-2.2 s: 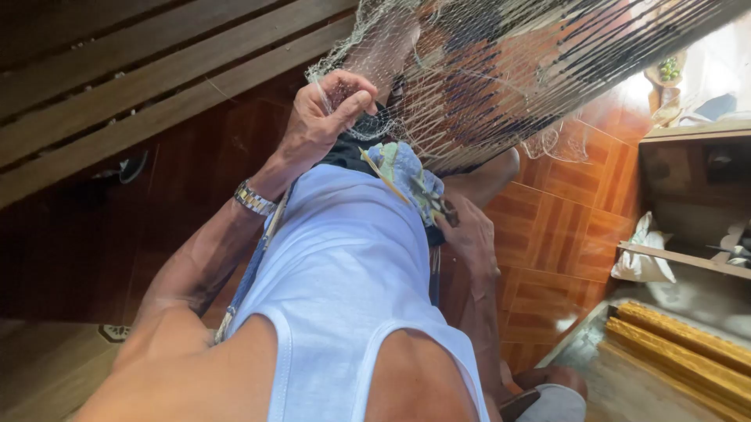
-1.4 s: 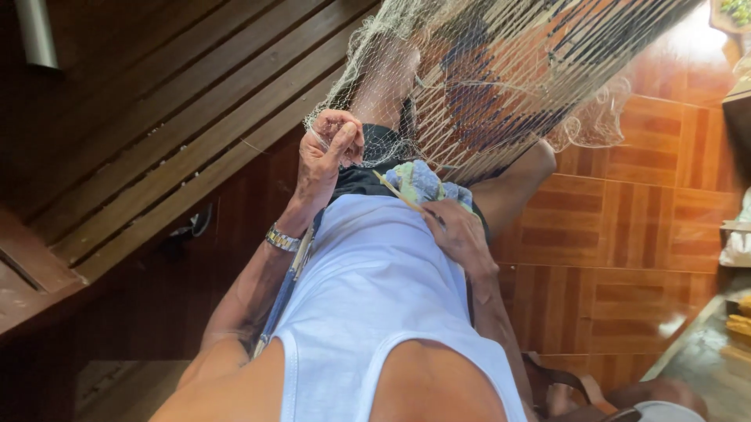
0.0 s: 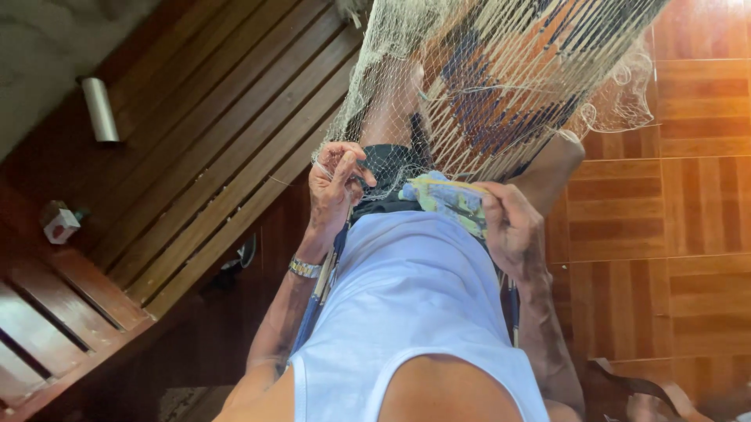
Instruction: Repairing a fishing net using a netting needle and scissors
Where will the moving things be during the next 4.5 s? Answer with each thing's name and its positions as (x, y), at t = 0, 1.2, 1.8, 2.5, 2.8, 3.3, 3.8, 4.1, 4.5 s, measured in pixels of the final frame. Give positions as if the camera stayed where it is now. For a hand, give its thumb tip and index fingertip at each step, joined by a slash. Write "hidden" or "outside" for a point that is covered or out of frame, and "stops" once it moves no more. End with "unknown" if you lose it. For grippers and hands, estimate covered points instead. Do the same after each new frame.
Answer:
yellow netting needle: (452, 184) (532, 177) (536, 163) (442, 171) (438, 170) (427, 154) (413, 145) (419, 154) (403, 169)
right hand: (486, 196)/(475, 187) (542, 197)/(522, 185) (545, 186)/(531, 190) (471, 193)/(463, 177) (465, 190)/(459, 174) (454, 166)/(444, 151) (438, 154)/(423, 140) (444, 152)/(429, 144) (419, 164)/(413, 157)

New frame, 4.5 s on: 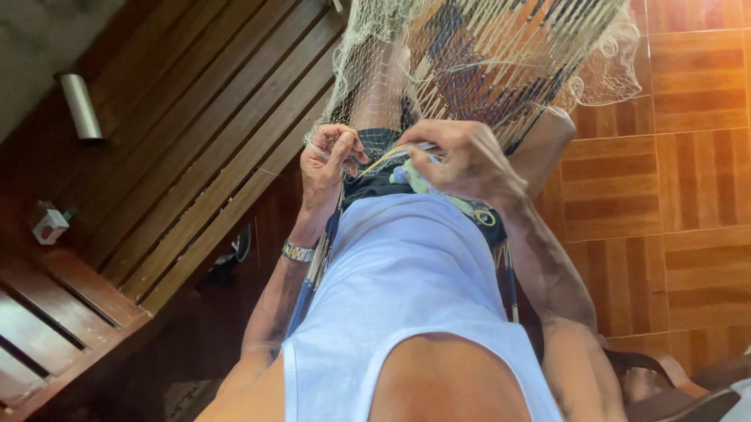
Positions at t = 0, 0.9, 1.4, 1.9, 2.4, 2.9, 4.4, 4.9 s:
yellow netting needle: (393, 155) (395, 143) (357, 128) (361, 128) (362, 127) (360, 125) (358, 145) (333, 163)
white fishing net: (367, 68) (384, 65) (374, 77) (381, 77) (384, 78) (382, 79) (388, 68) (388, 68)
left hand: (349, 135)/(352, 134) (383, 137)/(381, 159) (346, 121)/(345, 156) (350, 121)/(349, 155) (349, 120)/(350, 151) (345, 119)/(348, 151) (348, 151)/(369, 152) (358, 149)/(348, 176)
right hand: (409, 149)/(403, 142) (397, 158)/(390, 143) (446, 154)/(433, 160) (412, 167)/(420, 149) (402, 169)/(396, 157) (419, 170)/(415, 172) (463, 184)/(451, 190) (434, 188)/(424, 190)

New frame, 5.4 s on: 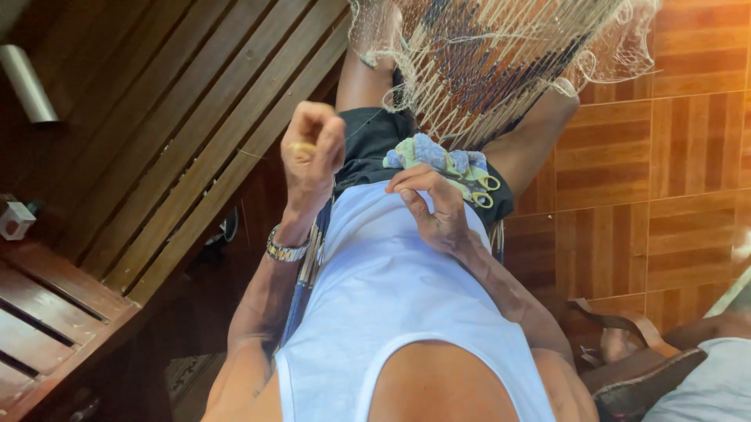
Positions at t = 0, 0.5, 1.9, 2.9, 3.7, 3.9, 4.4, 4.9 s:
yellow netting needle: (304, 148) (328, 140) (283, 147) (318, 144) (349, 188) (344, 186) (329, 186) (305, 179)
left hand: (337, 122)/(337, 132) (393, 152)/(397, 157) (296, 126)/(314, 137) (374, 143)/(381, 137) (392, 167)/(399, 157) (385, 161)/(391, 158) (375, 160)/(377, 158) (354, 152)/(362, 156)
right hand: (403, 189)/(395, 189) (404, 190)/(397, 196) (441, 159)/(439, 154) (410, 167)/(410, 165) (404, 165)/(403, 165) (400, 162)/(398, 162) (385, 148)/(383, 150) (398, 133)/(395, 130)

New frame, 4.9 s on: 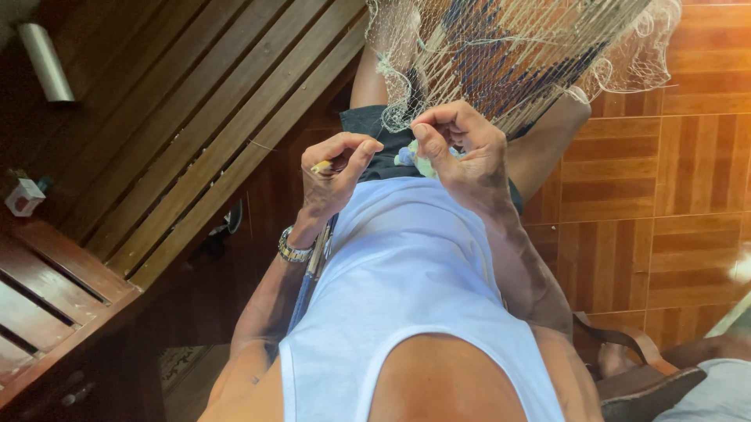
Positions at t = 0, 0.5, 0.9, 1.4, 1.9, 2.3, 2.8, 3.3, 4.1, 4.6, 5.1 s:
yellow netting needle: (322, 168) (324, 168) (326, 166) (333, 176) (331, 166) (343, 173) (337, 186) (329, 169) (347, 181) (337, 178) (332, 178)
left hand: (372, 144)/(379, 149) (375, 150)/(381, 156) (375, 149)/(382, 155) (376, 155)/(383, 159) (377, 151)/(381, 160) (388, 160)/(387, 169) (380, 165)/(386, 167) (373, 150)/(378, 163) (386, 167)/(384, 176) (379, 163)/(383, 175) (374, 161)/(380, 172)
right hand: (418, 126)/(416, 122) (387, 141)/(387, 135) (390, 140)/(390, 135) (392, 143)/(383, 139) (395, 156)/(382, 138) (389, 157)/(385, 149) (398, 154)/(383, 148) (390, 164)/(379, 143) (394, 161)/(393, 160) (398, 157)/(384, 145) (386, 155)/(385, 152)

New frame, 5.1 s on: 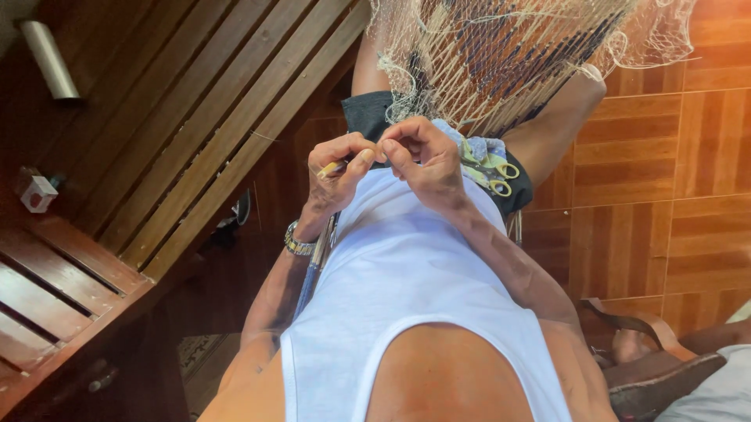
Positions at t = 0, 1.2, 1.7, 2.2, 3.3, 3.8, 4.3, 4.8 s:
yellow netting needle: (331, 169) (339, 155) (346, 164) (344, 177) (347, 165) (358, 182) (343, 174) (343, 172)
left hand: (372, 149)/(380, 161) (389, 146)/(384, 163) (388, 153)/(387, 166) (382, 150)/(384, 155) (385, 156)/(380, 169) (389, 152)/(389, 161) (376, 147)/(383, 159) (378, 144)/(384, 158)
right hand: (387, 143)/(385, 139) (393, 144)/(381, 138) (396, 150)/(396, 150) (389, 143)/(386, 138) (392, 150)/(390, 150) (398, 149)/(396, 149) (411, 133)/(399, 132) (395, 138)/(389, 135)

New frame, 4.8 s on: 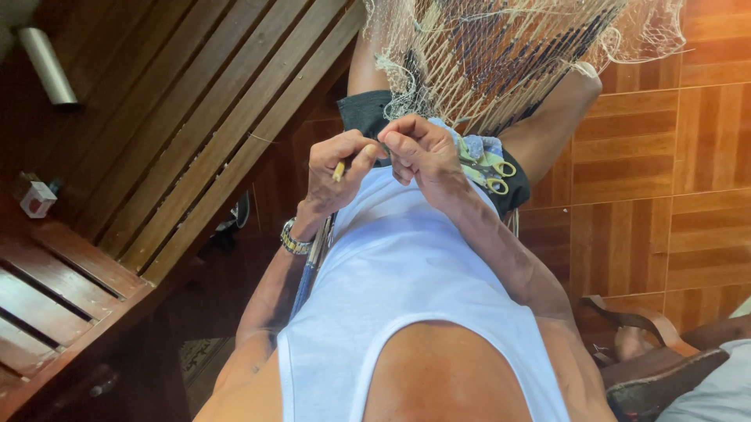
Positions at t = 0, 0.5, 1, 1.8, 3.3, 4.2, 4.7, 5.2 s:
yellow netting needle: (339, 170) (336, 156) (351, 163) (336, 161) (347, 170) (359, 170) (345, 148) hidden
small dark sinker weight: hidden hidden hidden (384, 149) hidden hidden (389, 62) (389, 62)
left hand: (374, 142)/(380, 156) (386, 142)/(377, 165) (393, 155)/(385, 173) (373, 142)/(384, 136) (377, 161)/(389, 163) (386, 163)/(402, 165) (387, 177)/(390, 94) (403, 192)/(405, 120)
right hand: (391, 136)/(385, 134) (390, 146)/(375, 133) (395, 150)/(393, 148) (393, 147)/(392, 151) (425, 120)/(415, 126) (411, 119)/(409, 122) (394, 175)/(376, 164) (412, 175)/(411, 172)

